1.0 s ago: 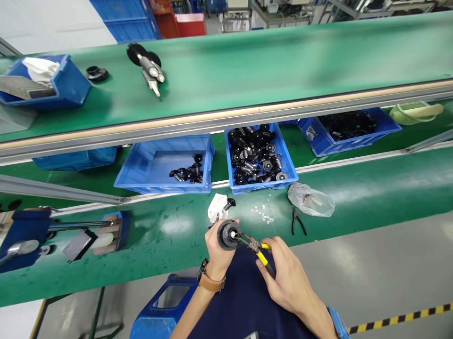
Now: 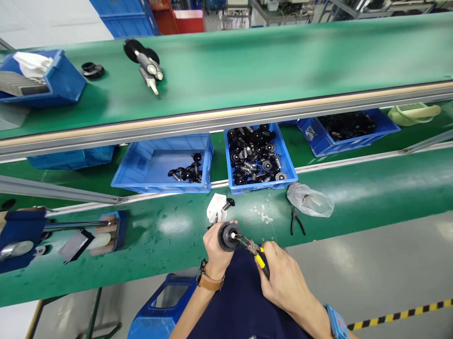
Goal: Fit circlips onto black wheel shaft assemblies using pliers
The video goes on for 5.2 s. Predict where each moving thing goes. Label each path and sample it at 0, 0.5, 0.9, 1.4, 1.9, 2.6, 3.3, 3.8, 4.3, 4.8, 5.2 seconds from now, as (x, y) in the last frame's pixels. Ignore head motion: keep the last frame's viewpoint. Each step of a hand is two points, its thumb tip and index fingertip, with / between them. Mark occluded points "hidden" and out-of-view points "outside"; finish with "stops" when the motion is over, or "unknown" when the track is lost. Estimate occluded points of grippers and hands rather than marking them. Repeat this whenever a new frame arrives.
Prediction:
black wheel shaft assembly: (229, 236) (203, 199) (183, 173) hidden hidden hidden hidden hidden hidden hidden hidden
black wheel shaft assembly: hidden hidden hidden hidden hidden (271, 159) (253, 225) (250, 227) (249, 228) (249, 228) (252, 234)
yellow-handled pliers: (257, 253) (272, 227) (282, 224) stops
left hand: (233, 228)/(235, 229) (215, 196)/(211, 201) (193, 178)/(191, 179) (240, 210)/(240, 210) (235, 224)/(233, 229) (237, 221)/(236, 225) (246, 228)/(252, 222) (244, 230)/(247, 223) (242, 230)/(246, 224) (242, 231)/(247, 225) (243, 236)/(250, 229)
right hand: (262, 259)/(262, 258) (267, 233)/(271, 233) (277, 225)/(284, 221) (265, 183)/(263, 180) (251, 176)/(254, 171) (267, 158)/(269, 153) (271, 220)/(259, 205) (270, 222)/(257, 210) (250, 241)/(248, 215) (251, 241)/(250, 211) (248, 251)/(248, 218)

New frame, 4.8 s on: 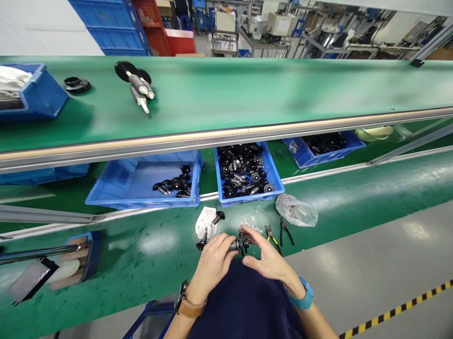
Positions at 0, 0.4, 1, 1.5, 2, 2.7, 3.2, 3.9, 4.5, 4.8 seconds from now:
black wheel shaft assembly: (241, 244) (244, 250) (240, 248) (218, 236) (225, 240) (226, 240) (226, 242) (224, 242) (226, 238) (223, 238)
left hand: (234, 247)/(238, 241) (235, 253)/(242, 245) (234, 252)/(239, 245) (223, 239)/(223, 240) (235, 243)/(230, 237) (236, 243)/(232, 240) (236, 245)/(232, 242) (235, 243)/(230, 245) (240, 239)/(230, 253) (238, 237)/(229, 250)
right hand: (243, 258)/(241, 226) (240, 269)/(239, 233) (244, 248)/(239, 236) (249, 222)/(252, 219) (248, 222)/(251, 218) (248, 230)/(252, 226) (250, 231)/(253, 227) (242, 227)/(244, 224) (240, 235)/(243, 241) (275, 225)/(279, 223)

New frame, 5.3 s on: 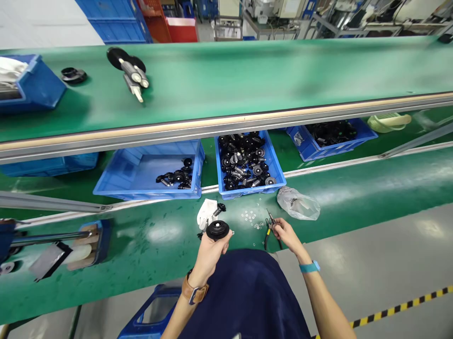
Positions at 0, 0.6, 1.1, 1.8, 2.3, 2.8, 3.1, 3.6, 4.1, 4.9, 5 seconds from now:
black wheel shaft assembly: (217, 231) (221, 234) (220, 234) (219, 233) (223, 245) (230, 235) (225, 241) stops
black-handled pliers: (275, 227) (255, 242) (253, 241) (253, 243) (262, 245) (256, 247) (253, 249) stops
small metal circlip: (238, 234) (237, 238) (236, 238) (236, 239) (242, 241) (236, 238) (231, 237) (232, 236) (228, 238) stops
left hand: (234, 230)/(225, 241) (238, 236)/(227, 248) (237, 235)/(227, 246) (236, 237)/(225, 247) (237, 245)/(231, 244) (232, 240)/(237, 232) (230, 239)/(231, 234) (229, 237)/(233, 229) (227, 237)/(233, 232) (229, 238)/(236, 234) (229, 239)/(236, 235)
right hand: (271, 222)/(271, 224) (253, 245)/(251, 238) (253, 246)/(250, 238) (254, 244)/(249, 232) (263, 245)/(256, 236) (257, 249)/(253, 239) (253, 251)/(249, 239) (253, 248)/(250, 239) (254, 251)/(249, 240) (260, 248)/(251, 239) (260, 247)/(251, 239)

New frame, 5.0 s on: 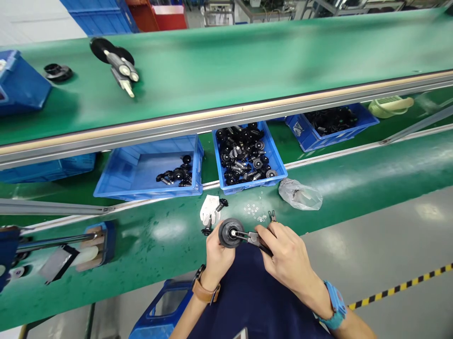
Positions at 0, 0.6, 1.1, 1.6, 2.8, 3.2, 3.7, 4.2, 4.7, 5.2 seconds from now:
left hand: (233, 233)/(240, 228) (233, 233)/(239, 231) (234, 234)/(240, 234) (234, 235)/(242, 232) (232, 239)/(238, 238) (232, 239)/(238, 239) (232, 238)/(238, 238) (230, 237)/(236, 235) (230, 235)/(235, 233) (225, 234)/(230, 229)
right hand: (265, 239)/(256, 231) (270, 239)/(258, 231) (273, 244)/(259, 234) (276, 246)/(260, 234) (272, 246)/(257, 235) (272, 246)/(256, 233) (270, 242)/(256, 232) (265, 239)/(254, 226) (267, 233)/(252, 221) (263, 242)/(251, 227)

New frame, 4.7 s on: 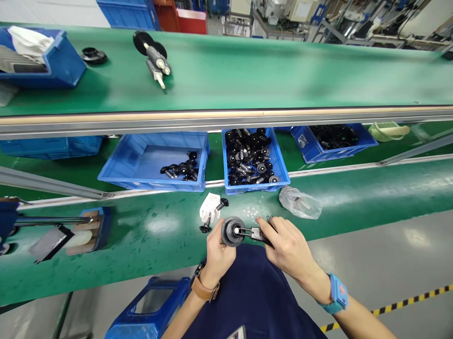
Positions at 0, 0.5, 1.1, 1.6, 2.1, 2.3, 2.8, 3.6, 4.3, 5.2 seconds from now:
black wheel shaft assembly: (233, 232) (230, 230) (230, 230) (229, 231) (229, 227) (223, 222) (228, 228) (228, 229) (229, 229) (232, 232)
yellow-handled pliers: (269, 218) (269, 218) (269, 218) (269, 218) (269, 218) (269, 218) (269, 218) (269, 223) (270, 233) (290, 230)
black-handled pliers: hidden hidden hidden (271, 229) (281, 220) (281, 212) (286, 216) (287, 220) stops
left hand: (234, 231)/(239, 229) (229, 229)/(235, 225) (230, 231)/(237, 226) (231, 232)/(237, 228) (235, 227)/(237, 224) (236, 223)/(233, 219) (241, 229)/(239, 226) (239, 231)/(239, 230) stops
right hand: (271, 232)/(258, 220) (265, 241)/(255, 226) (263, 241)/(254, 228) (259, 245)/(252, 232) (256, 237)/(255, 224) (271, 219)/(273, 216) (273, 225)/(282, 222) unknown

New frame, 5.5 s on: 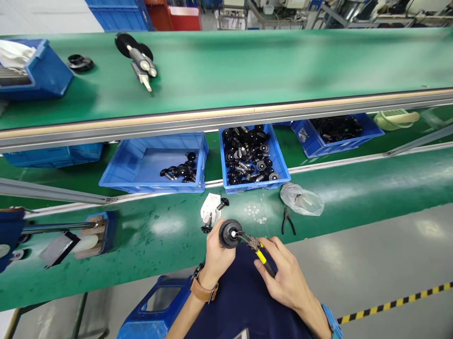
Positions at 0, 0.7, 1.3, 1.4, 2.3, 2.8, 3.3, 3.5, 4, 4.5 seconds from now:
yellow-handled pliers: (257, 250) (253, 249) (253, 247) (253, 247) (250, 248) (247, 260) (248, 257) stops
right hand: (260, 260)/(256, 242) (259, 261)/(254, 244) (258, 261)/(254, 244) (258, 261)/(254, 244) (255, 262)/(252, 241) (251, 267)/(249, 254) (251, 266)/(248, 253) (251, 266)/(249, 253) (251, 267)/(249, 253) (252, 267)/(249, 257)

